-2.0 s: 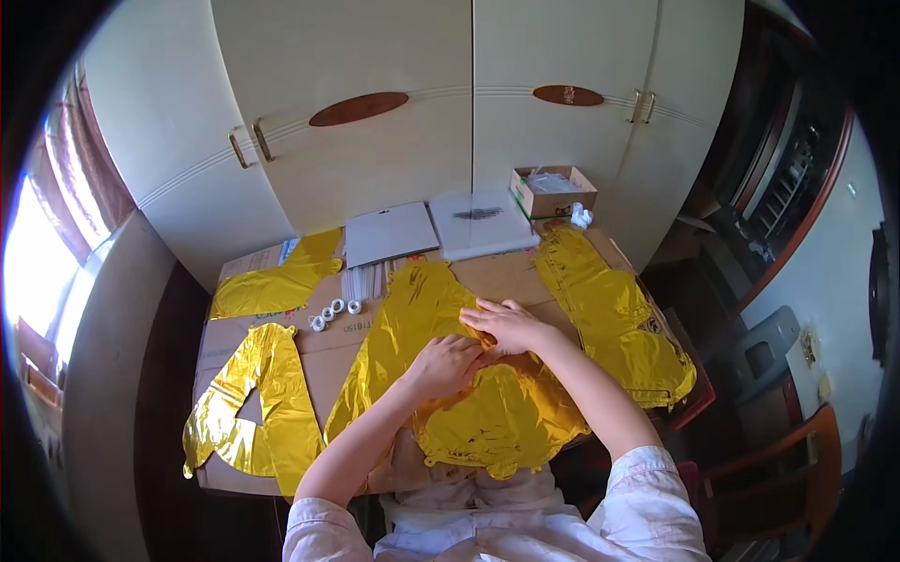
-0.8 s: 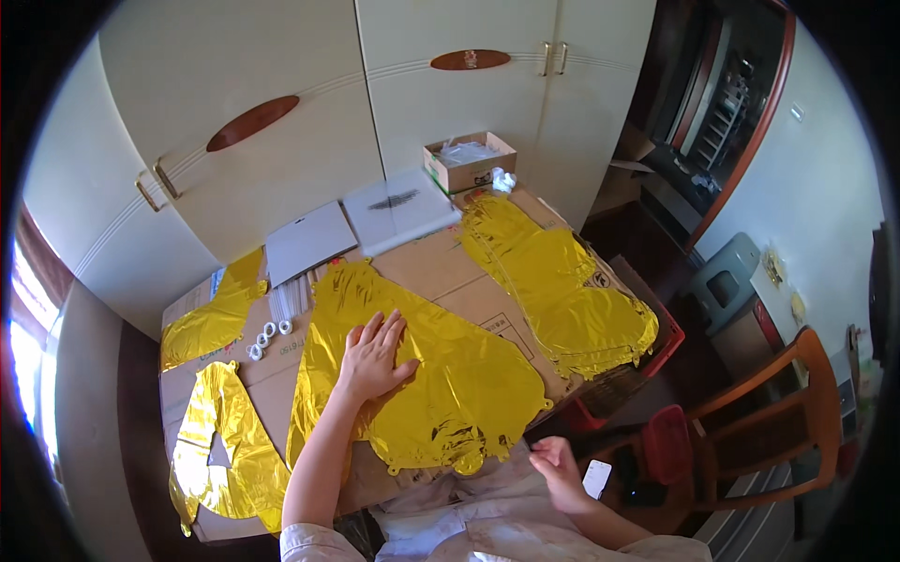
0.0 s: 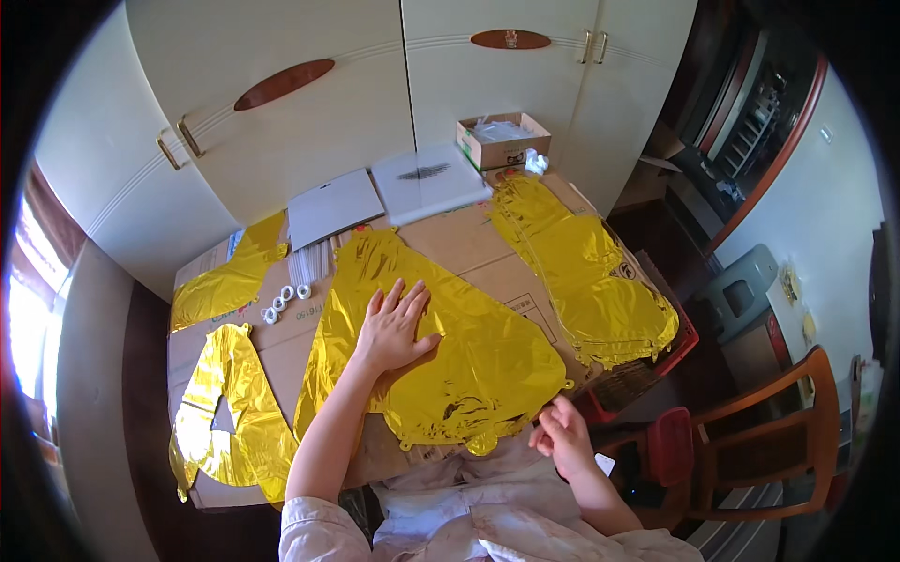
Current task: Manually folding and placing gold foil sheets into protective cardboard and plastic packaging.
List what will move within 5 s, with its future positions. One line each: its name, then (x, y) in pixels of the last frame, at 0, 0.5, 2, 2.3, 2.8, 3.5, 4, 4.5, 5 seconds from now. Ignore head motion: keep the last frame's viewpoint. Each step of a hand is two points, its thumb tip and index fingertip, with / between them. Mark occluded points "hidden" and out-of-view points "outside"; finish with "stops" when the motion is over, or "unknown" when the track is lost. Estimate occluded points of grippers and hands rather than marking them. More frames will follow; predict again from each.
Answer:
right hand: (540, 413)/(536, 400) (543, 384)/(553, 380) (474, 400)/(460, 378) (469, 403)/(455, 377) (467, 407)/(454, 376) (468, 410)/(454, 372) (466, 411)/(451, 375) (473, 411)/(463, 377) (497, 443)/(486, 418)

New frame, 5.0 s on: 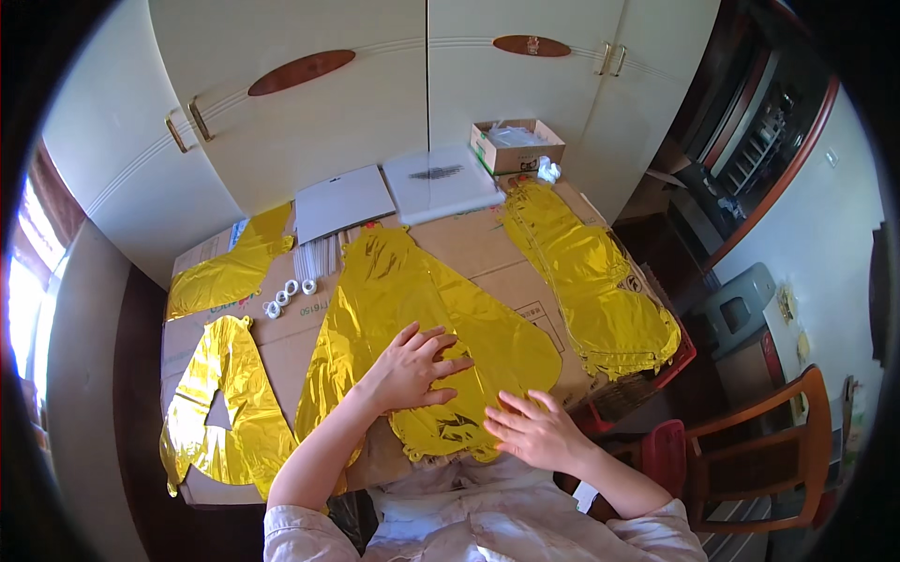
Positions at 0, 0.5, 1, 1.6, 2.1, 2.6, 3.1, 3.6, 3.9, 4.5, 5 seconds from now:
right hand: (500, 449)/(490, 423) (535, 441)/(529, 449) (534, 427)/(529, 429) (493, 437)/(498, 430) (469, 459)/(471, 448) (484, 409)/(482, 392) (490, 430)/(483, 392) (500, 448)/(487, 426) (506, 446)/(491, 438) (488, 361)/(477, 350) (450, 327)/(433, 303)

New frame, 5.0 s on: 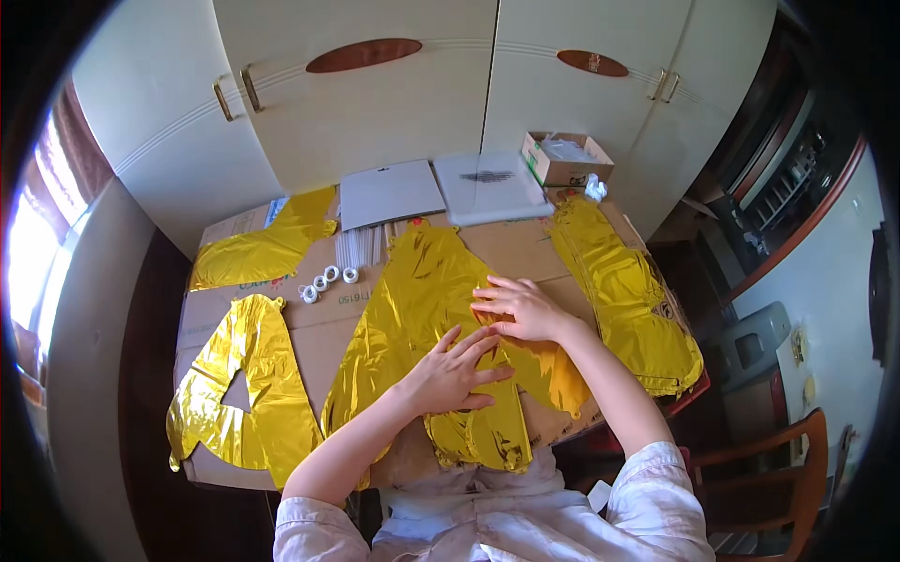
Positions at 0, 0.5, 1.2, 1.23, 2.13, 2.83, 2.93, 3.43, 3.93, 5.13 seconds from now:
large gold foil balloon sheets: (444, 348) (445, 347) (448, 360) (448, 360) (455, 364) (444, 363) stops
left hand: (493, 401)/(511, 372) (492, 400)/(509, 370) (488, 410)/(506, 374) (488, 410)/(505, 373) (479, 394)/(479, 364) (436, 370)/(422, 365) (438, 372)/(424, 365) (440, 374)/(428, 364) (476, 283)/(456, 269) (488, 341)/(481, 290)
right hand: (488, 333)/(474, 307) (509, 329)/(506, 299) (520, 375)/(518, 343) (524, 373)/(525, 340) (517, 410)/(521, 371) (496, 393)/(502, 359) (494, 401)/(499, 364) (491, 411)/(489, 383) (490, 411)/(486, 387) (500, 413)/(483, 393)

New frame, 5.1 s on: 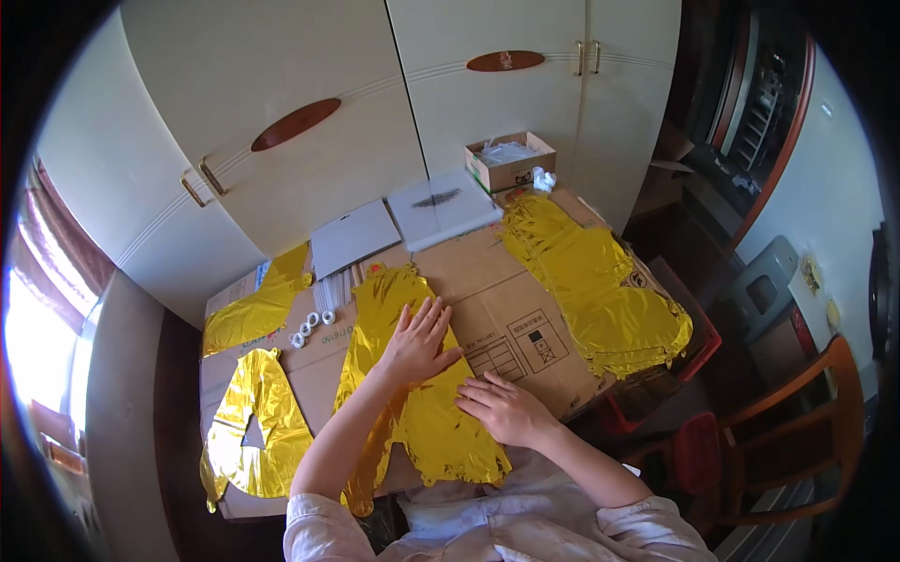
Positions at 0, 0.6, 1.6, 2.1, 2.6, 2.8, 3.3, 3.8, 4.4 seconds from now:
left hand: (460, 351)/(445, 306) (451, 336)/(438, 300) (451, 346)/(429, 287) (452, 347)/(430, 288) unknown
right hand: (481, 415)/(462, 400) (481, 415)/(462, 401) (478, 385)/(461, 376) (461, 324)/(448, 324) (482, 357)/(468, 356) (490, 369)/(473, 369) (504, 397)/(487, 398) (507, 396)/(488, 401) (494, 401)/(486, 401)

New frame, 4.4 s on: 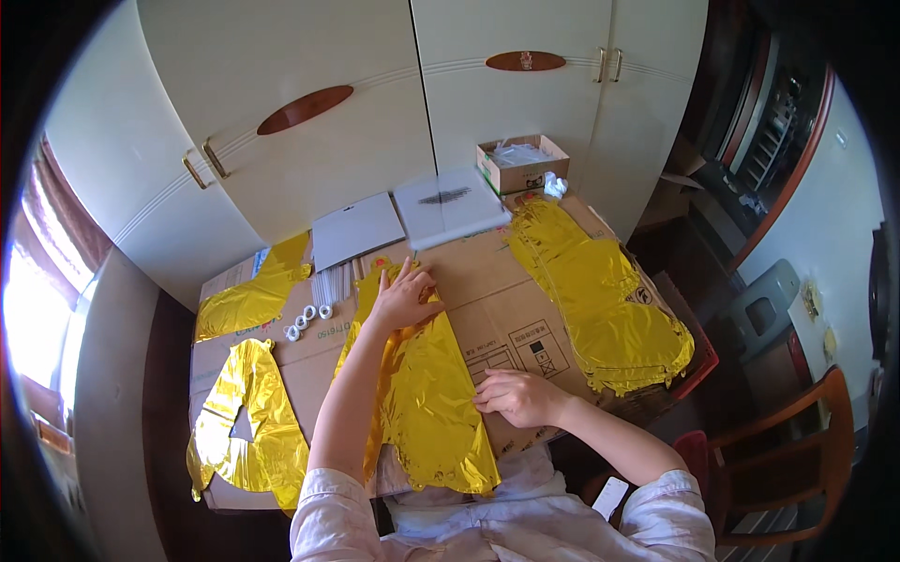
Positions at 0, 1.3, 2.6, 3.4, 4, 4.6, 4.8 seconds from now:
large gold foil balloon sheets: (422, 377) (450, 372) (441, 375) (450, 381) (454, 374) stops
left hand: (443, 311)/(430, 285) (426, 377)/(402, 333) (371, 440)/(338, 422) (423, 438)/(412, 442) (486, 406)/(469, 404) (409, 363)/(401, 336) (402, 352)/(393, 318)
right hand: (491, 409)/(482, 408) (489, 314)/(489, 289) (459, 330)/(454, 308) (456, 340)/(452, 319) (442, 376)/(442, 351) (451, 371)/(445, 370) (450, 373)/(445, 373)

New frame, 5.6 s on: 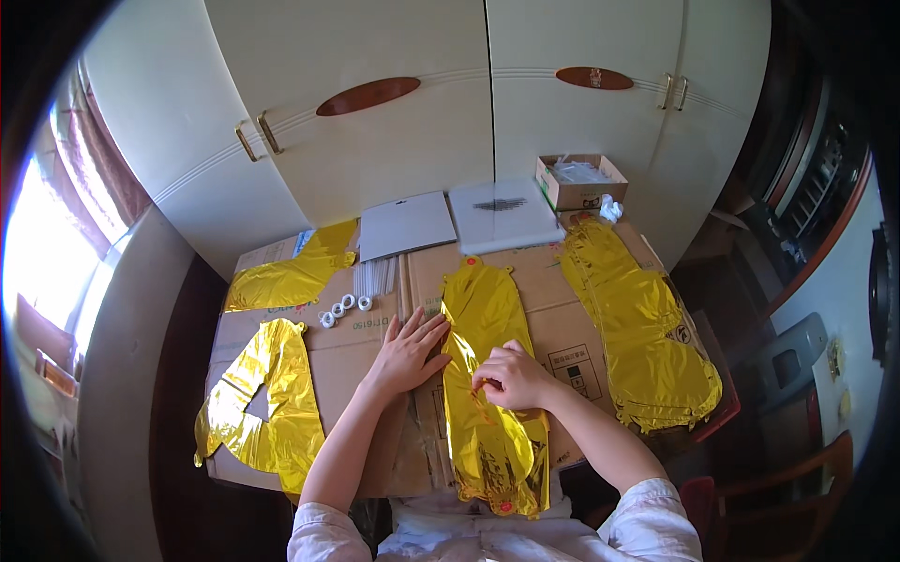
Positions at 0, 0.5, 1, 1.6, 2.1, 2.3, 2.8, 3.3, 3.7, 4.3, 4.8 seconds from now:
left hand: (448, 358)/(443, 321) (448, 360)/(444, 319) (453, 395)/(449, 329) unknown
right hand: (486, 386)/(481, 387) (486, 384)/(476, 383) (482, 385)/(475, 380) (472, 436)/(453, 430) (472, 452)/(455, 445) (473, 457)/(457, 449) (479, 456)/(455, 439) (481, 451)/(456, 444) (480, 455)/(456, 447) (479, 457)/(455, 455) (480, 458)/(455, 456)

